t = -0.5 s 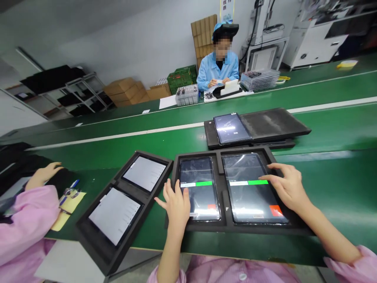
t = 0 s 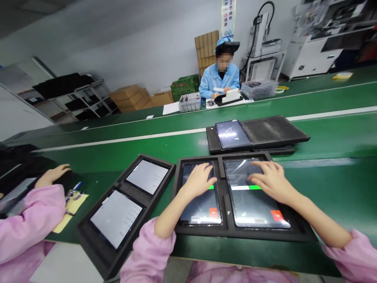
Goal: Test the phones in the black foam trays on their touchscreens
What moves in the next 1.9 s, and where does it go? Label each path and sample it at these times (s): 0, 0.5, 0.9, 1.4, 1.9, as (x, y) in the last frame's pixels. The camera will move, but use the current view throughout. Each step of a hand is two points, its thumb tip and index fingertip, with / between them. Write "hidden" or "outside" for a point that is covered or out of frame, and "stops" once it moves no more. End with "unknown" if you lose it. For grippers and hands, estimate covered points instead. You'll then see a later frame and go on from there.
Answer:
left hand: (214, 180)/(213, 170) (186, 172)/(193, 164) (203, 167)/(198, 165) (218, 175)/(209, 162) (217, 175)/(209, 163)
right hand: (253, 179)/(249, 181) (273, 176)/(268, 171) (273, 177)/(267, 171) (275, 176)/(268, 175) (275, 176)/(269, 175)

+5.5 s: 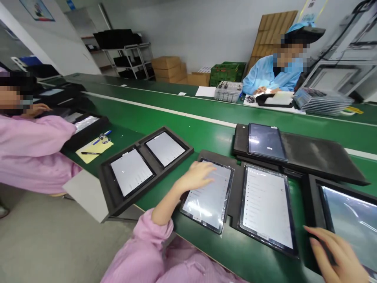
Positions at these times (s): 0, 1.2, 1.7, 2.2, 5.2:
thin black foam tray with two tablets: (237, 201) (228, 208) (231, 210) (233, 205) (238, 212)
left hand: (214, 180)/(217, 171) (178, 184)/(182, 177) (188, 228)/(188, 199) (190, 220)/(176, 187) (228, 187)/(234, 179)
right hand: (313, 243)/(305, 230) (267, 246)/(258, 220) (295, 274)/(308, 244) unknown

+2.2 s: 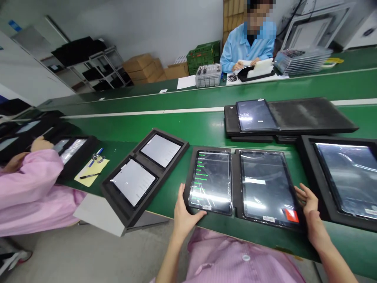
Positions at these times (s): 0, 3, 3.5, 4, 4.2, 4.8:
left hand: (202, 210)/(181, 184) (228, 170)/(232, 162) unknown

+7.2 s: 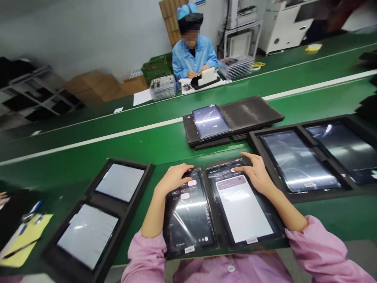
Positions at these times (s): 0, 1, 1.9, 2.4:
left hand: (190, 179)/(195, 169) (193, 205)/(199, 170) (188, 198)/(199, 167) (198, 212)/(201, 171)
right hand: (245, 167)/(234, 171) (247, 170)/(245, 155) (250, 188)/(245, 159) (247, 203)/(237, 185)

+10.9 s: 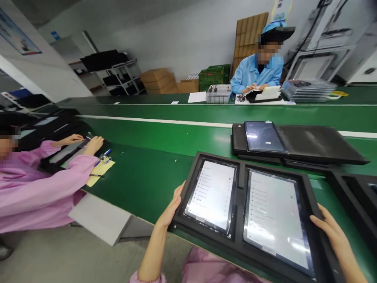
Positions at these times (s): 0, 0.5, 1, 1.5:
left hand: (178, 195)/(186, 183) (178, 187)/(179, 178) (194, 202)/(189, 181) (200, 221)/(197, 186)
right hand: (312, 215)/(312, 202) (305, 203)/(304, 187) (257, 212)/(246, 203) (295, 209)/(277, 210)

